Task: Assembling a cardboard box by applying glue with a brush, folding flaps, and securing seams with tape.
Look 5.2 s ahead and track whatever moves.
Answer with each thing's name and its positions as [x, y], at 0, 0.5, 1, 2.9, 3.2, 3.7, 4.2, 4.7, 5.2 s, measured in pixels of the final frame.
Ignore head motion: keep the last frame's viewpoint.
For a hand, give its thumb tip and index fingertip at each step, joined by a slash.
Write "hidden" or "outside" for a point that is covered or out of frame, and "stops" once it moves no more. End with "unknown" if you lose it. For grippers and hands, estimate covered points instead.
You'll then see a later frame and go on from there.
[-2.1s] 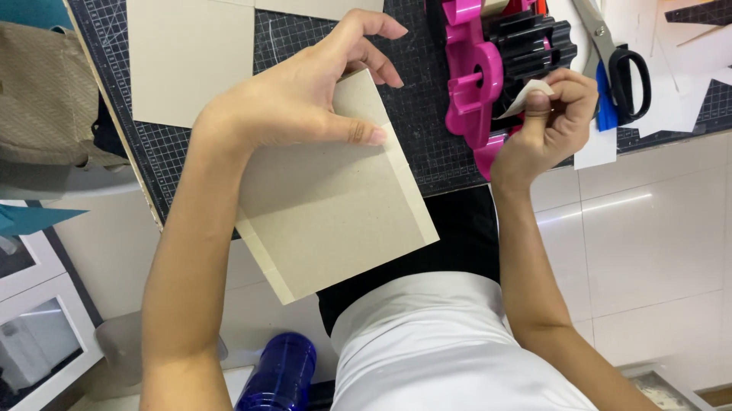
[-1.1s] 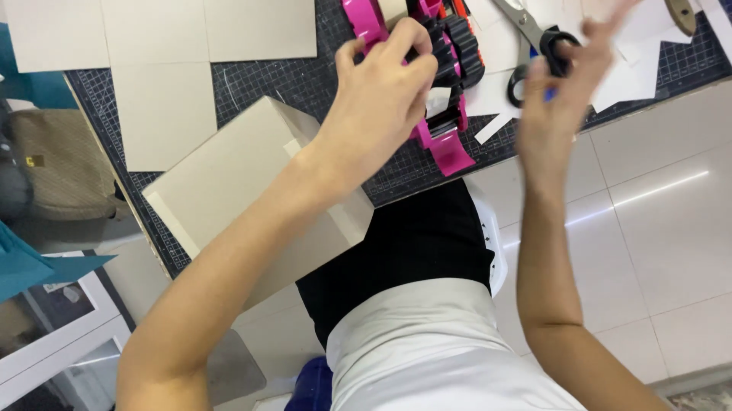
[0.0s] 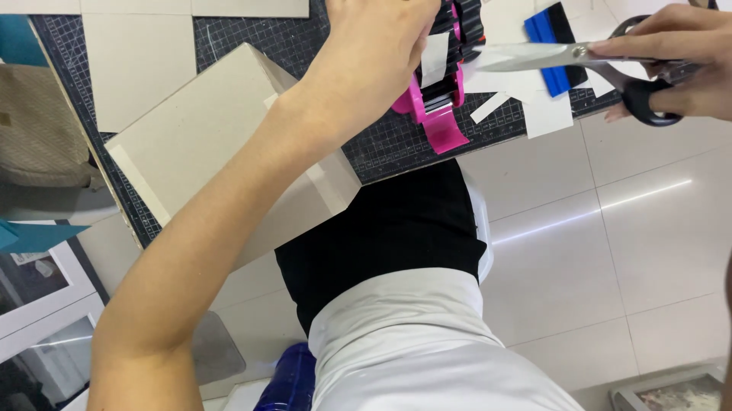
grey cardboard box: [229, 154] [229, 154] [229, 154] [229, 154] [229, 154] [229, 154] [247, 172] stops
black-handled scissors: [595, 55] [539, 36] [535, 39] hidden [671, 2] [498, 10] stops
short piece of masking tape: [435, 59] [433, 57] [432, 61] [429, 29] [401, 6] [367, 125] [275, 67] [272, 80] [272, 78]
left hand: [389, 22]/[411, 33] [398, 22]/[417, 27] [394, 28]/[418, 33] [390, 34]/[399, 33] [368, 5]/[367, 29] [334, 124]/[333, 135] [238, 128]/[220, 92] [220, 129]/[247, 99] [222, 127]/[248, 89]
right hand: [619, 110]/[597, 37] [598, 57]/[544, 30] [589, 65]/[540, 29] unknown

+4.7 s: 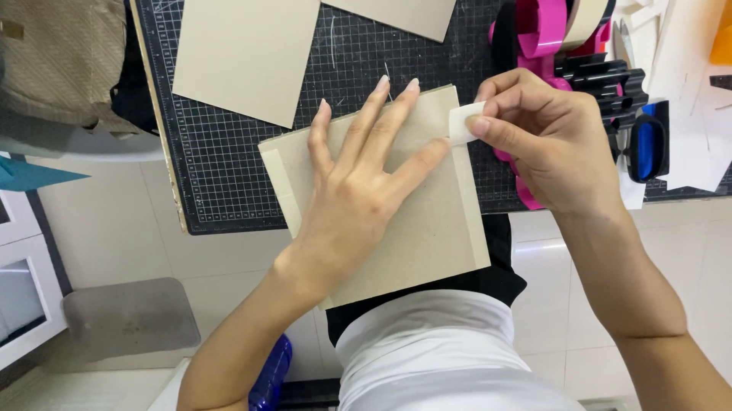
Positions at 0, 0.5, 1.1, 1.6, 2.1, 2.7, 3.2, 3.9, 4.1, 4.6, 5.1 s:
grey cardboard box: [375, 194] [376, 193] [375, 194] [375, 192] [376, 193] [378, 196] [383, 196] [410, 193] stops
short piece of masking tape: [465, 123] [464, 121] [463, 121] [462, 120] [461, 118] [463, 124] [465, 121] [468, 105] [464, 102] [457, 110] [453, 107]
left hand: [403, 162]/[446, 141] [401, 157]/[456, 133] [400, 161]/[454, 138] [401, 157]/[452, 138] [398, 160]/[452, 140] [422, 159]/[414, 145] [425, 155]/[428, 86] [468, 97]/[478, 83] [475, 96]/[484, 69] [481, 97]/[439, 2] [478, 100]/[428, 4]
right hand: [472, 126]/[479, 119] [471, 125]/[478, 119] [456, 107]/[476, 106] [451, 97]/[478, 106] [447, 104]/[488, 64] [449, 116]/[462, 100] [477, 73]/[494, 104] [475, 100]/[471, 131] [470, 102]/[468, 133] [472, 97]/[446, 84] [467, 85]/[442, 90]

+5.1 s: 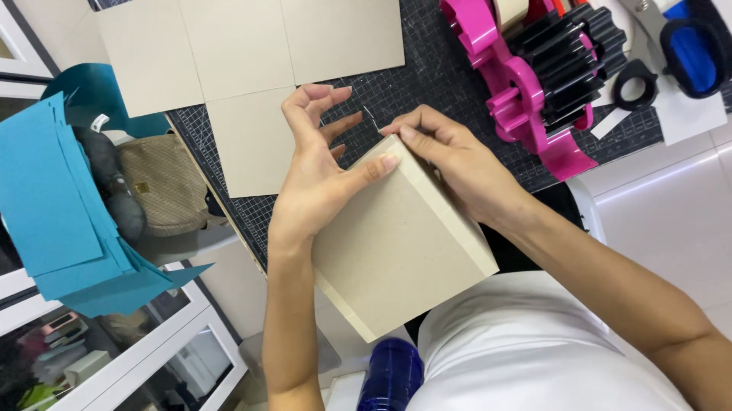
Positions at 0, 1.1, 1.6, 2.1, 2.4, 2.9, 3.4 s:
grey cardboard box: [396, 237] [368, 249] [365, 246] [370, 254] [381, 245] [391, 233] [388, 233]
blue and black squeegee: [692, 46] [693, 50] [500, 275] [379, 139] [442, 150] [518, 236] [520, 243]
left hand: [393, 158]/[333, 96] [499, 283]/[416, 226] [424, 263]/[394, 220] [417, 270]/[400, 222] [435, 268]/[407, 217] [436, 265]/[413, 212] [433, 256]/[410, 211]
right hand: [400, 132]/[388, 139] [724, 14]/[718, 25] [504, 268]/[484, 244] [381, 126]/[395, 122] [440, 151]/[434, 134] [552, 243]/[511, 240] [546, 260]/[512, 261]

